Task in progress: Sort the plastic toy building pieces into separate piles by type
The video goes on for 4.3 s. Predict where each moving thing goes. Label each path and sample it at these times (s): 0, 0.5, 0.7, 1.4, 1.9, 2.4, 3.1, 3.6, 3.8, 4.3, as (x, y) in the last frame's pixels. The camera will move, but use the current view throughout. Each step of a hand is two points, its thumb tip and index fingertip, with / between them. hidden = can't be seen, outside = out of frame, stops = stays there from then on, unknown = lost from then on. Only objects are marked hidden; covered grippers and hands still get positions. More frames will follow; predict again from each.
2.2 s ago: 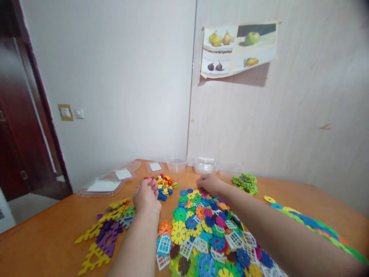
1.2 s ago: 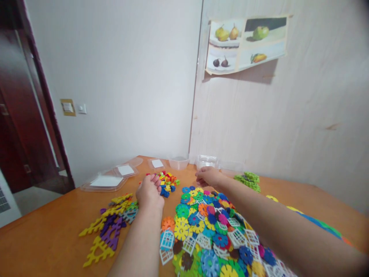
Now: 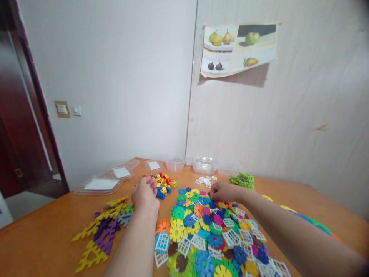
small toy brick: (210, 195) (187, 187) (172, 188) hidden hidden hidden hidden hidden hidden hidden
small toy brick: hidden hidden hidden hidden (218, 202) (219, 201) (196, 183) hidden hidden hidden
left hand: (150, 178)/(152, 178) (149, 178)/(150, 178) (148, 179)/(150, 178) (150, 178)/(152, 178) (152, 178)/(154, 177) (151, 178)/(153, 178) (149, 178)/(151, 178) (150, 178)/(152, 177) (151, 178)/(153, 177) (161, 176)/(162, 177)
right hand: (214, 200)/(216, 201) (188, 190)/(189, 191) (174, 189)/(175, 190) (188, 182)/(187, 183) (224, 206)/(219, 203) (224, 205)/(223, 204) (199, 189)/(203, 193) unknown

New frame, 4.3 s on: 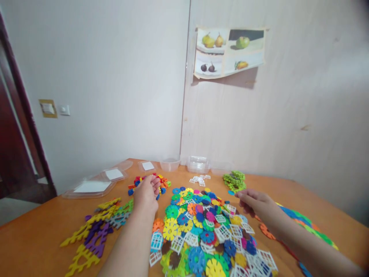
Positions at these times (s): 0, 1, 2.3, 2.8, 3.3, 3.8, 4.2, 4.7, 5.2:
left hand: (154, 177)/(156, 178) (183, 183)/(179, 188) (140, 178)/(146, 178) (147, 176)/(152, 176) (157, 179)/(157, 179) (164, 192)/(162, 191) (162, 192)/(161, 194) (163, 185)/(164, 189) (234, 206)/(229, 213)
right hand: (237, 194)/(237, 200) (213, 194)/(215, 198) unknown

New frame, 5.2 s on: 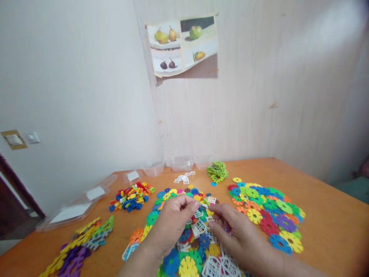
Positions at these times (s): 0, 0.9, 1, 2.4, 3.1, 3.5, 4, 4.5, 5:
small yellow-green brick: (203, 206) (209, 214) (210, 214) (208, 213) (209, 215) (150, 189) hidden hidden hidden
left hand: (200, 203)/(198, 211) (209, 212)/(208, 222) (209, 211)/(208, 222) (202, 202)/(205, 215) (210, 219)/(208, 215) (151, 192)/(153, 190) (141, 197)/(142, 195) (133, 195)/(133, 193) (131, 195)/(133, 192)
right hand: (213, 225)/(208, 214) (212, 220)/(215, 236) (212, 219)/(214, 236) (212, 223)/(207, 225) (212, 232)/(209, 232) (227, 208)/(227, 212) (225, 209)/(223, 214) stops

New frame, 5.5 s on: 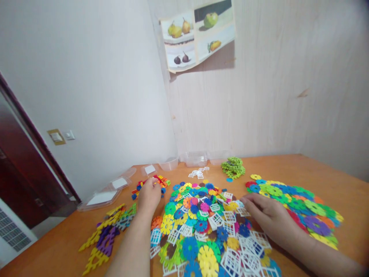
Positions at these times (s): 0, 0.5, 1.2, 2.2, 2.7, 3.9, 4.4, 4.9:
small blue brick: hidden hidden (224, 188) (207, 190) (207, 191) (208, 187) stops
right hand: (244, 201)/(241, 207) (246, 196)/(247, 206) (230, 190)/(228, 192) (211, 190)/(212, 205) (211, 189)/(216, 205) (210, 190)/(215, 204) (210, 185)/(212, 203) (215, 180)/(217, 197)

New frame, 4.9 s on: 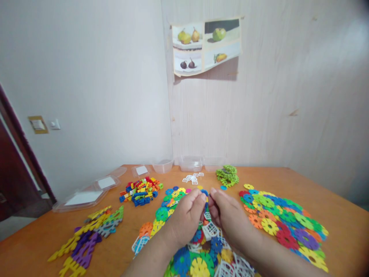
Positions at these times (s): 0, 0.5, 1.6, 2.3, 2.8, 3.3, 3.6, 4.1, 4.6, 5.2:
white window frame piece: (210, 230) (210, 230) (210, 230) (210, 230) (210, 230) (210, 230) (210, 230) (210, 230) (210, 230) (214, 222)
left hand: (205, 195)/(205, 210) (186, 186)/(189, 194) (150, 189)/(148, 189) (203, 202)/(204, 201) (148, 188)/(147, 188) (146, 192)/(146, 192) (151, 187)/(150, 187) (178, 191)/(178, 195) (186, 195)/(183, 202) (176, 188)/(175, 194)
right hand: (213, 187)/(215, 205) (214, 190)/(210, 197) (214, 192)/(210, 197) (206, 194)/(209, 217) (219, 186)/(215, 194) (220, 186)/(215, 193) (220, 185)/(216, 192) (218, 187)/(220, 198) (220, 228)/(217, 227) (218, 224)/(219, 234)

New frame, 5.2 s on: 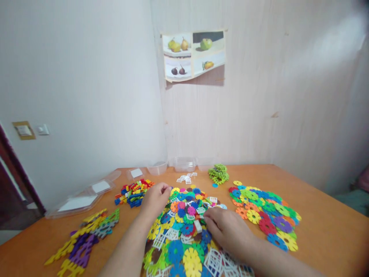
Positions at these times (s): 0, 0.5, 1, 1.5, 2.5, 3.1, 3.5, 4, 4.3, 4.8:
white window frame piece: (204, 216) (200, 185) (194, 178) (187, 180) stops
white window frame piece: (213, 200) (213, 200) (213, 200) (213, 200) (204, 193) (189, 181) stops
white window frame piece: hidden hidden hidden hidden (216, 210) (216, 210) (216, 210) (211, 200) (203, 188) (191, 179)
left hand: (170, 188)/(169, 194) (157, 182)/(161, 187) (160, 179)/(165, 186) (160, 179)/(165, 186) (161, 180)/(163, 189) stops
right hand: (208, 218)/(209, 227) (202, 183)/(204, 186) (193, 169)/(194, 169) (198, 182)/(199, 184) (207, 191)/(209, 192) (196, 177)/(196, 179) (211, 202)/(212, 202) (217, 201)/(217, 201) (202, 185)/(205, 189) (194, 180)/(195, 182)

